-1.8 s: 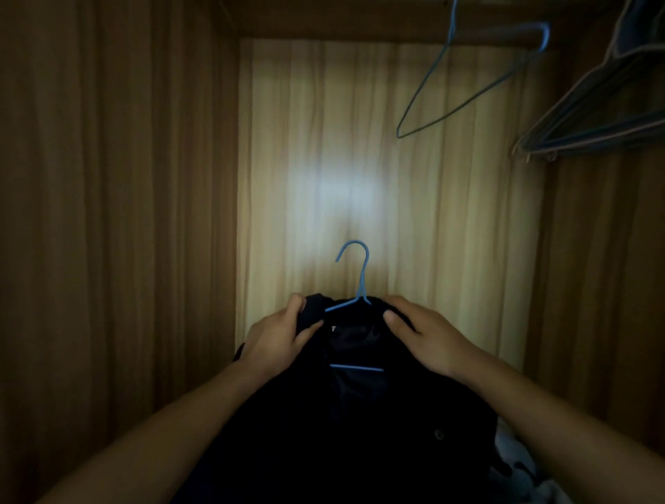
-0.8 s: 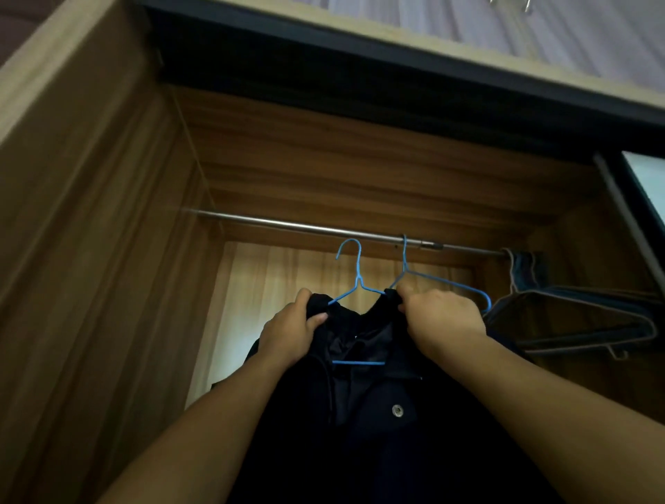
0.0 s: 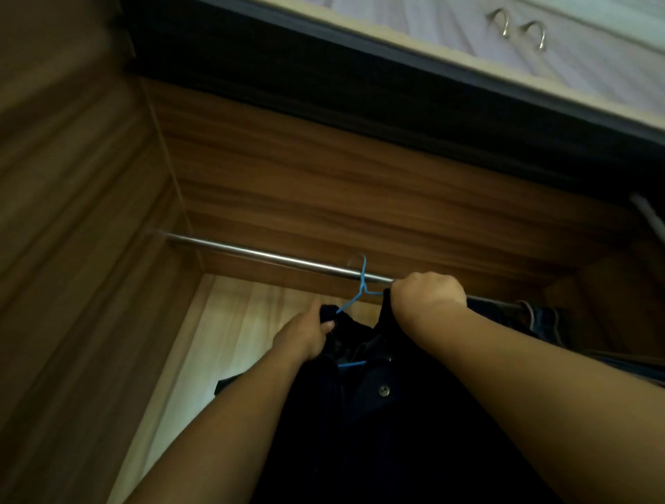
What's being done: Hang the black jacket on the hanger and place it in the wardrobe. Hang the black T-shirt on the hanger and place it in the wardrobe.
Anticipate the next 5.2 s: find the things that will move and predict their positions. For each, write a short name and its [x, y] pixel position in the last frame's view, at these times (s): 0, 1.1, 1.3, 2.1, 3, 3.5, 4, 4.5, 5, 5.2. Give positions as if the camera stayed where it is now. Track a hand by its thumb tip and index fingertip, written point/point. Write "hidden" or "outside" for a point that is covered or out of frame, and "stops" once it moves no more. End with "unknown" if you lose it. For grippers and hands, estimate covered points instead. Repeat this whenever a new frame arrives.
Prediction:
black buttoned jacket: [379, 431] outside outside outside outside outside hidden hidden hidden hidden
blue wire hanger: [363, 293] [351, 304] [351, 304] [351, 304] [351, 304] hidden hidden hidden hidden hidden
left hand: [331, 321]/[323, 308] [318, 396]/[311, 382] [361, 428]/[342, 394] [329, 476]/[323, 413] unknown
right hand: [414, 300]/[408, 296] [383, 387]/[383, 338] [341, 389]/[336, 354] [330, 465]/[347, 401] unknown

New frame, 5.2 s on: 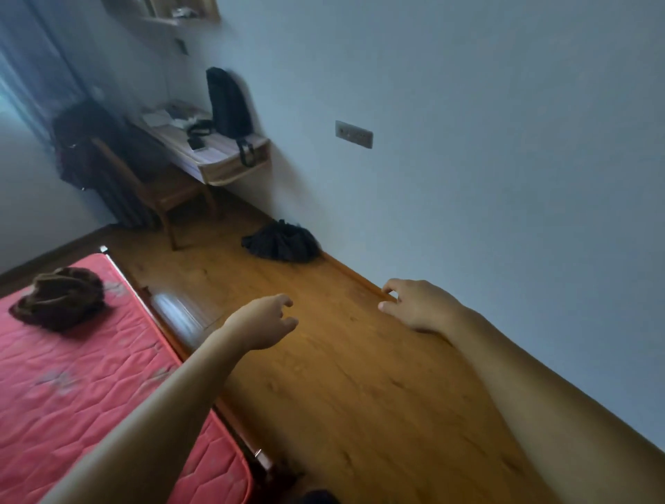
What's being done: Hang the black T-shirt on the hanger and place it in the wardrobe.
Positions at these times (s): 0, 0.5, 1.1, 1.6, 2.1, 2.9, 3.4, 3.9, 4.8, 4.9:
black and maroon garment with printed lining: [88, 140] [88, 140] [88, 140] [88, 140] [88, 140] [88, 140] [88, 140] [90, 146] [67, 126] [60, 120]
left hand: [298, 319]/[292, 299] [245, 255]/[237, 246] [160, 194]/[154, 194] [125, 149]/[117, 151] [78, 142]/[72, 146] [57, 117]/[52, 118] [57, 104]/[55, 106] [58, 120]/[51, 119] [27, 100]/[24, 101] [20, 93]/[16, 93]
right hand: [378, 301]/[382, 287] [298, 229]/[299, 224] [193, 170]/[195, 169] [156, 128]/[156, 129] [110, 124]/[110, 125] [82, 111]/[85, 112] [82, 102]/[90, 104] [87, 113]/[94, 106] [61, 97]/[59, 93] [52, 91]/[51, 87]

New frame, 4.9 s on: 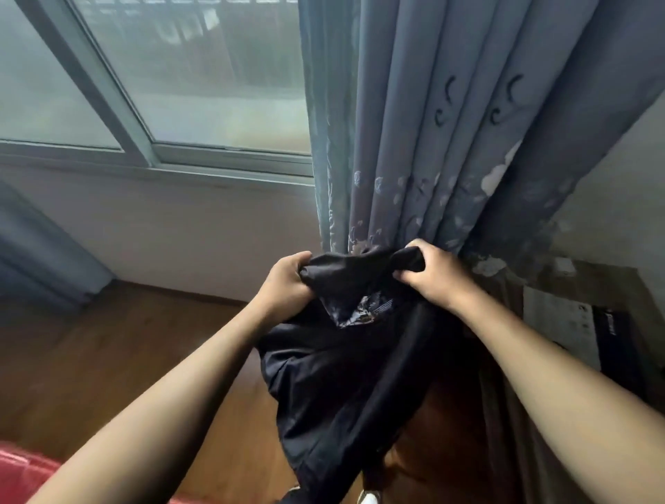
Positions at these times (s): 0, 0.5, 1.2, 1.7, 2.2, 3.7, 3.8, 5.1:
black and maroon garment with printed lining: [348, 364] [224, 421] outside hidden hidden hidden hidden hidden
left hand: [317, 283]/[308, 283] [13, 302]/outside unknown
right hand: [394, 277]/[400, 263] [204, 344]/[181, 293] outside unknown

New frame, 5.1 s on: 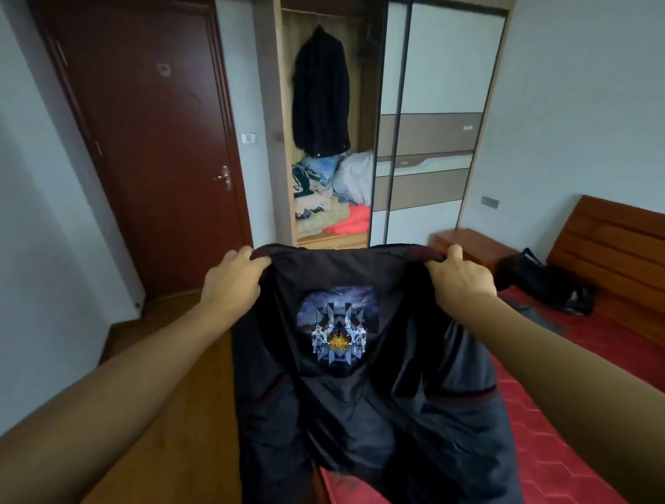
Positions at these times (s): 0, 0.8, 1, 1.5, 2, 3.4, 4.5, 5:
black and maroon garment with printed lining: [364, 374] [162, 209] [170, 188] [224, 157] [250, 158] [328, 118] [331, 92] [327, 89]
left hand: [248, 278]/[266, 260] [164, 176]/[179, 171] [172, 165]/[185, 161] [213, 154]/[222, 155] [245, 156]/[254, 158] [311, 99]/[315, 100] [296, 80]/[300, 82] [290, 74]/[294, 77]
right hand: [442, 283]/[427, 263] [305, 195]/[304, 179] [297, 185]/[297, 173] [300, 167]/[301, 161] [306, 161]/[310, 154] [356, 109]/[356, 101] [336, 89]/[332, 82] [330, 79]/[327, 72]

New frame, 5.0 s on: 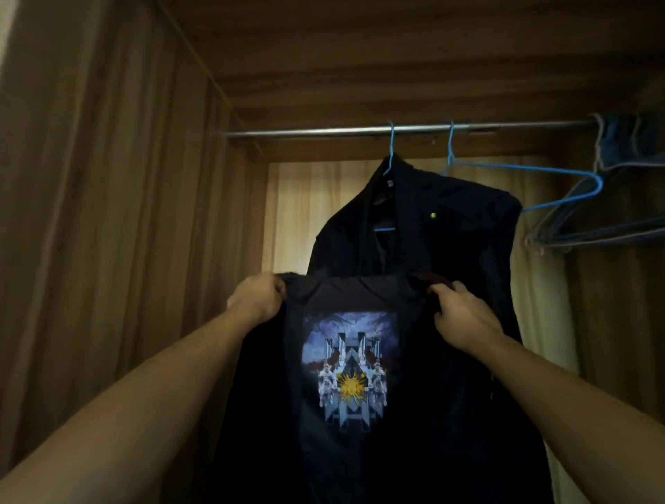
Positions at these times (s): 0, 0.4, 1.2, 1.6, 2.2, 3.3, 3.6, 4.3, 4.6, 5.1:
blue wire hanger: [488, 177] [488, 177] [488, 177] [488, 177] [488, 177] [485, 154] [529, 141] outside hidden hidden
black and maroon garment with printed lining: [369, 400] outside outside stops
left hand: [270, 295]/[285, 305] [252, 475]/[262, 493] outside [422, 434]/[435, 429] [520, 212]/[501, 224] [444, 204]/[438, 216] [440, 211]/[446, 219] outside outside unknown
right hand: [440, 311]/[428, 286] [449, 484]/[426, 459] outside [507, 460]/[518, 454] [595, 232]/[617, 236] [604, 120]/[588, 140] outside unknown

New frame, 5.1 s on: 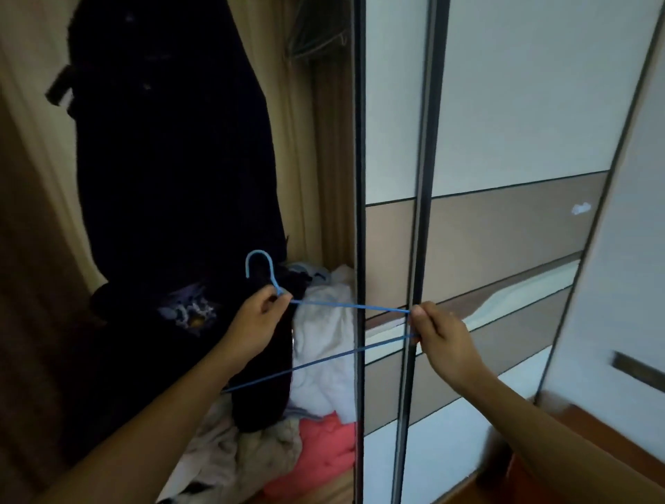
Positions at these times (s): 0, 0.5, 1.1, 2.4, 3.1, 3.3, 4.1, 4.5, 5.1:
blue wire hanger: [301, 333] [167, 371] [160, 292] [184, 276] [193, 277] [198, 265] [186, 238] [185, 225] [152, 204]
black and maroon garment with printed lining: [192, 338] [192, 338] [205, 347] [211, 336] [208, 349] [206, 342] [191, 311] [189, 298] [169, 290]
left hand: [290, 293]/[287, 307] [148, 331]/[152, 349] [150, 270]/[153, 279] [187, 257]/[183, 268] [125, 312]/[101, 297] [100, 296]/[99, 291] [171, 220]/[147, 209] [159, 229]/[152, 221] [105, 200]/[103, 164]
right hand: [417, 308]/[411, 329] [275, 329]/[269, 336] [250, 282]/[259, 261] [216, 268]/[221, 250] [210, 264]/[226, 261] [215, 251]/[213, 237] [194, 221]/[203, 215] [192, 210]/[214, 206] [212, 188]/[212, 188]

